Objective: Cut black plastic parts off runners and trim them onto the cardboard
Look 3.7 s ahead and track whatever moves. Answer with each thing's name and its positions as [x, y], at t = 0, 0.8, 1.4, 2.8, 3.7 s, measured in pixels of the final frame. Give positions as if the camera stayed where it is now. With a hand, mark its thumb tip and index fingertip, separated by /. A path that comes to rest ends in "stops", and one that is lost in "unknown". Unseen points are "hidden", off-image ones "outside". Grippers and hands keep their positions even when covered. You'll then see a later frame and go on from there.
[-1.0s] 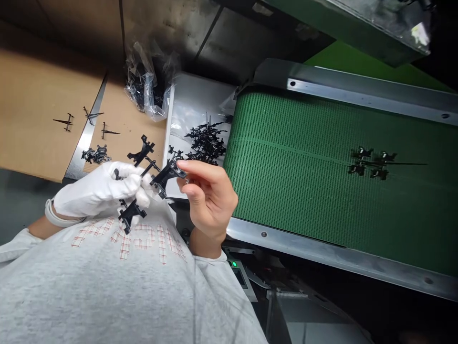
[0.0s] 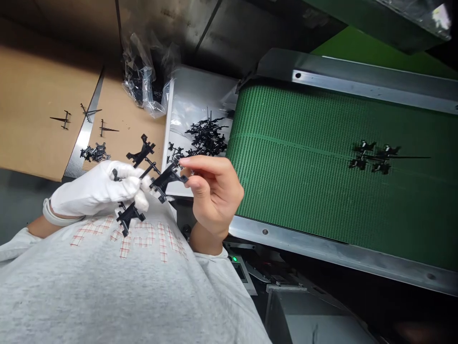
black plastic runner: [146, 172] [141, 161] [139, 152] [137, 149] [133, 139]
black plastic part: [167, 178] [162, 163] [160, 149] [159, 144] [153, 133]
black plastic part: [130, 217] [131, 205] [134, 194] [133, 190] [134, 179]
black plastic part: [141, 151] [135, 141] [131, 135] [129, 131] [124, 126]
left hand: [143, 183]/[133, 200] [145, 172]/[142, 183] [143, 165]/[134, 180] [142, 163]/[131, 177] [142, 152]/[139, 154]
right hand: [189, 180]/[180, 164] [160, 195]/[162, 176] [149, 204]/[148, 186] [149, 196]/[151, 179] [139, 208]/[138, 188]

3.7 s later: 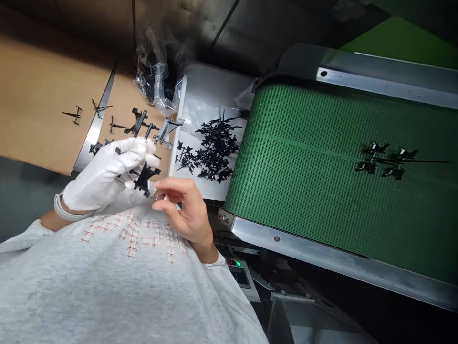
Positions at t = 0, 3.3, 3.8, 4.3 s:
black plastic runner: [147, 137] [147, 145] [134, 159] [134, 159]
metal trimming knife: hidden hidden [150, 173] [145, 133]
left hand: [155, 150]/[151, 152] [145, 139]/[145, 139] [133, 133]/[133, 131] [95, 136]/[103, 139]

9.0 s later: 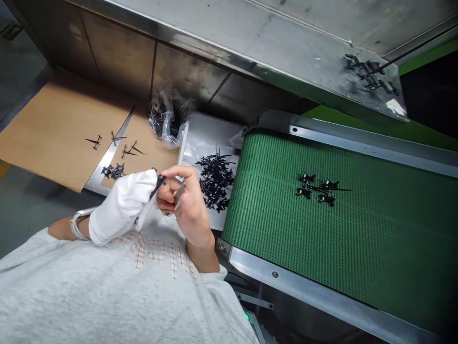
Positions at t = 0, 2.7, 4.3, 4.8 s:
right hand: [175, 193]/[164, 178] [156, 197]/[150, 177] [157, 199]/[150, 182] [161, 188]/[164, 175]

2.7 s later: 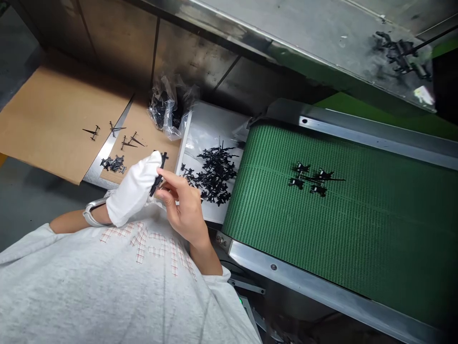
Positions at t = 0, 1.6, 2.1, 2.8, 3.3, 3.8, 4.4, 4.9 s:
metal trimming knife: hidden hidden hidden [192, 188] [194, 187] [211, 202] [203, 206] [196, 205]
black plastic part: [158, 174] [159, 175] [162, 172] [169, 171] [174, 185] [207, 185] [198, 190] [187, 190]
black plastic part: hidden hidden hidden hidden [153, 173] [153, 173] [154, 172] [192, 182]
right hand: [157, 191]/[151, 171] [158, 193]/[151, 175] [162, 182]/[166, 168] [172, 175]/[174, 180] [176, 176]/[174, 181] [211, 178]/[212, 182] [201, 183]/[201, 187] [193, 185]/[188, 187]

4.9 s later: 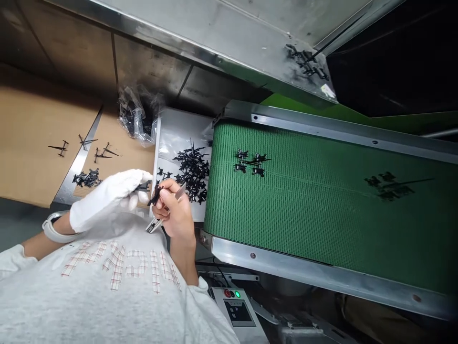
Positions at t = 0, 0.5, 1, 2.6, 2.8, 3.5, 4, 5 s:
metal trimming knife: [167, 208] [163, 201] [146, 200] [134, 194] [132, 190] [144, 189] [150, 196] [147, 201]
black plastic part: [156, 195] [143, 189] [129, 189] [81, 175] hidden hidden hidden hidden
black plastic part: [142, 187] [122, 188] [105, 188] [77, 176] hidden hidden hidden hidden
black plastic part: hidden hidden hidden [125, 177] [121, 174] [115, 179] [118, 176] [122, 182]
right hand: [159, 189]/[159, 192] [146, 185]/[149, 189] [131, 184]/[137, 190] [116, 178]/[118, 178] [111, 176]/[118, 184] [127, 177]/[123, 181] [128, 179]/[135, 185] [126, 192]/[125, 200]

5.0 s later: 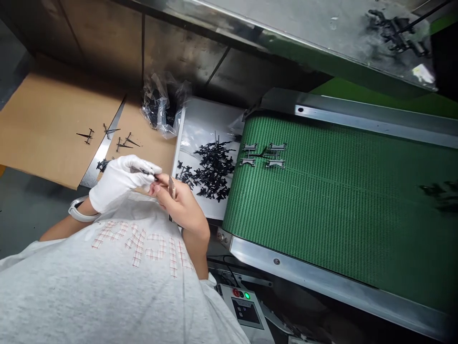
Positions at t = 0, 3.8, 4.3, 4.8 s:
black plastic part: [148, 173] [151, 183] stops
right hand: [151, 183]/[149, 191] [153, 192]/[145, 171] stops

